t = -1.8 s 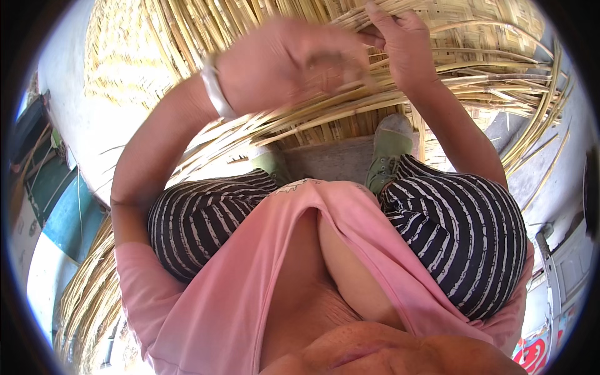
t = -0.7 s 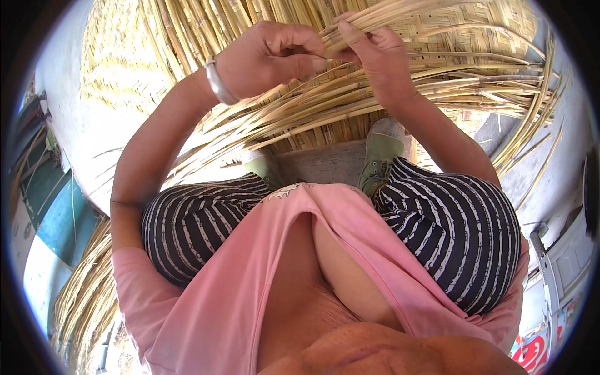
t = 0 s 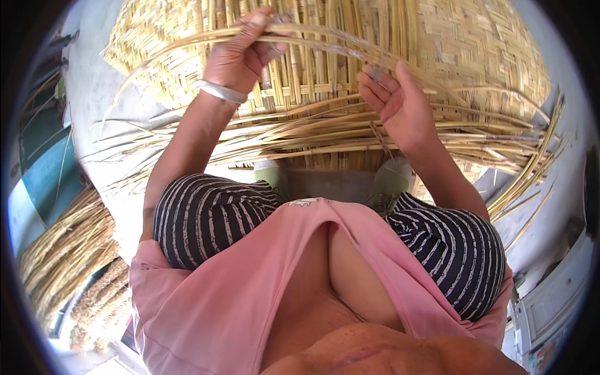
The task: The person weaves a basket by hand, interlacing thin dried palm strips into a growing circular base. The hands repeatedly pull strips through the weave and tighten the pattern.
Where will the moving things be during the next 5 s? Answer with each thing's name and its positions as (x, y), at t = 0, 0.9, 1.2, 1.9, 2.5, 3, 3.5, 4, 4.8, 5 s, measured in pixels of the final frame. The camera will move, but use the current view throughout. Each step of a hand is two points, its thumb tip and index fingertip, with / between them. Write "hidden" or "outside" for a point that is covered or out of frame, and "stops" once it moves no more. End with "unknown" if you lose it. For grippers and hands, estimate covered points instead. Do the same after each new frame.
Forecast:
long flat dried palm strip: (295, 34) (268, 89) (277, 108) (277, 113) (287, 110) (288, 111) (285, 106) (283, 112) (276, 102) (280, 103)
left hand: (255, 15)/(272, 15) (252, 84)/(257, 81) (265, 100)/(278, 100) (259, 99)/(264, 96) (284, 101)/(293, 105) (273, 99)/(285, 100) (283, 103)/(290, 98) (266, 99)/(275, 97) (266, 95)/(269, 95) (272, 94)/(277, 95)
right hand: (404, 65)/(381, 64) (290, 93)/(305, 111) (295, 112)/(305, 121) (313, 125)/(322, 134) (291, 114)/(304, 124) (291, 114)/(303, 123) (289, 109)/(299, 118) (288, 116)/(300, 125) (288, 108)/(294, 116) (285, 108)/(293, 116)

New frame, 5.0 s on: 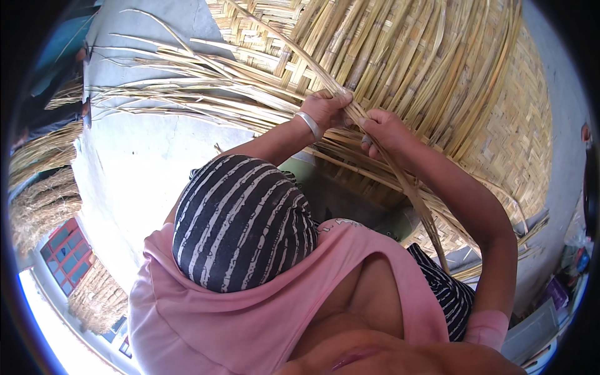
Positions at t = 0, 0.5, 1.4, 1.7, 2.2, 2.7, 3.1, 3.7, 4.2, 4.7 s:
long flat dried palm strip: (352, 109) (340, 115) (371, 111) (376, 104) (374, 93) (376, 95) (374, 86) (370, 85) (376, 92) (364, 84)
left hand: (349, 96)/(350, 98) (319, 89)/(319, 90) (353, 82)/(355, 84) (333, 64)/(336, 68) (348, 71)/(355, 73) (358, 74)/(362, 84) (359, 68)/(365, 79) (360, 75)/(366, 83) (354, 73)/(356, 79) (357, 72)/(359, 79)
right hand: (359, 118)/(359, 128) (381, 159)/(380, 170) (391, 146)/(390, 152) (419, 149)/(420, 157) (389, 107)/(392, 118) (390, 107)/(395, 104) (376, 96)/(380, 78) (375, 93)/(379, 85) (391, 111)/(400, 107) (381, 107)/(376, 90)

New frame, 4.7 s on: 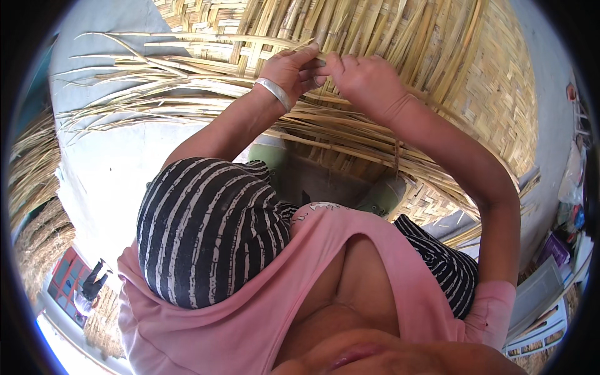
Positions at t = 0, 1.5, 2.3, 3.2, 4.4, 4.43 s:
long flat dried palm strip: (323, 57) (320, 65) (339, 73) (329, 75) (337, 86) (335, 85)
left hand: (313, 46)/(317, 53) (274, 35)/(285, 39) (317, 61)/(322, 57) (291, 49)/(304, 55) (299, 63)/(303, 70) (299, 64)/(303, 72)
right hand: (345, 78)/(338, 62) (346, 80)/(354, 97) (351, 72)/(354, 80) (360, 89)/(369, 100) (361, 97)/(359, 105) (361, 98)/(360, 106)

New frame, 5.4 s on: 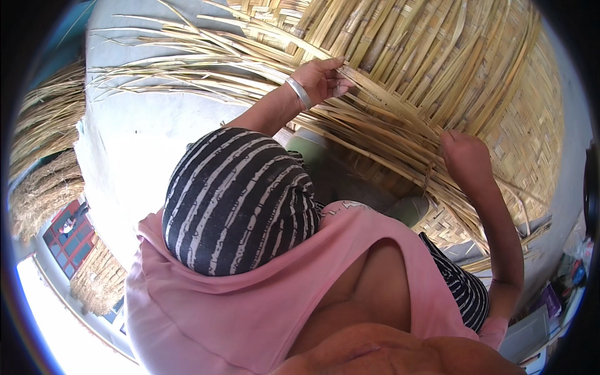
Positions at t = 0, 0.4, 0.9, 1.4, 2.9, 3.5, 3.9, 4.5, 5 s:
long flat dried palm strip: (386, 97) (385, 107) (378, 105) (382, 71) (408, 85) (418, 78) (410, 89) (392, 94) (386, 79)
left hand: (340, 58)/(343, 67) (343, 61)/(342, 65) (337, 55)/(331, 58) (291, 17)/(286, 22) (368, 29)/(366, 32) (410, 64)/(411, 66) (364, 23)/(377, 26) outside outside
right hand: (446, 148)/(450, 144) (432, 162)/(436, 163) (430, 164)/(432, 163) (460, 151)/(461, 144) (459, 162)/(463, 139) (426, 83)/(416, 96) (414, 98)/(419, 101) (419, 133)/(424, 137) (435, 137)/(432, 146)

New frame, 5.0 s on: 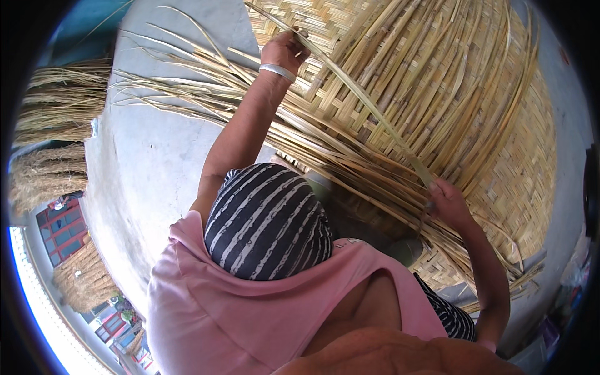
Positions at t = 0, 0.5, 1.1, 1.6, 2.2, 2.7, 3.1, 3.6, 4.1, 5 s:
long flat dried palm strip: (390, 131) (400, 120) (423, 123) (460, 133) (462, 157) (446, 169) hidden hidden hidden (491, 151)
left hand: (290, 32)/(298, 29) (244, 21)/(251, 31) (425, 113)/(427, 125) (389, 70)/(394, 77) (341, 44)/(348, 46) outside (515, 98)/(511, 70) (467, 131)/(462, 118) (471, 144)/(470, 144) (497, 129)/(492, 140)
right hand: (431, 184)/(427, 193) (444, 177)/(443, 187) (448, 155)/(448, 132) (491, 164)/(492, 168) (484, 198)/(487, 207) (456, 214)/(457, 210) (491, 189)/(494, 184) (489, 170)/(492, 164) (495, 169)/(491, 163) (488, 173)/(483, 166)

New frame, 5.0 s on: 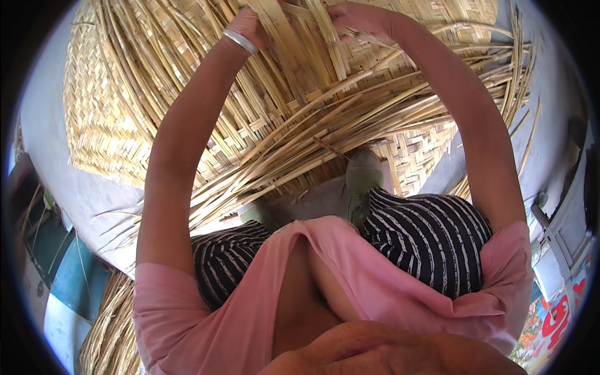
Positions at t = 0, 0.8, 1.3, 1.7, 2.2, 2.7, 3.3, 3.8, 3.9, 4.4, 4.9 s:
long flat dried palm strip: (300, 11) (305, 39) (297, 30) (306, 26) (313, 64) (317, 64) (314, 60) (314, 60) (315, 58) (325, 74) (320, 74)
left hand: outside/(288, 4) (216, 87)/(228, 92) (251, 69)/(242, 50) (260, 44)/(248, 44) (267, 83)/(257, 87) (265, 85)/(255, 87) (265, 87)/(257, 85) (263, 88)/(254, 91) (263, 88)/(257, 90) (277, 95)/(263, 102) (263, 103)/(256, 102)
right hand: (327, 26)/(320, 25) (353, 26)/(347, 22) (350, 23)/(349, 20) (347, 19)/(354, 17) (355, 52)/(364, 50) (360, 51)/(368, 50) (357, 47)/(364, 42) (354, 47)/(358, 40) (355, 46)/(354, 35) (369, 57)/(376, 52) (375, 56)/(376, 50)

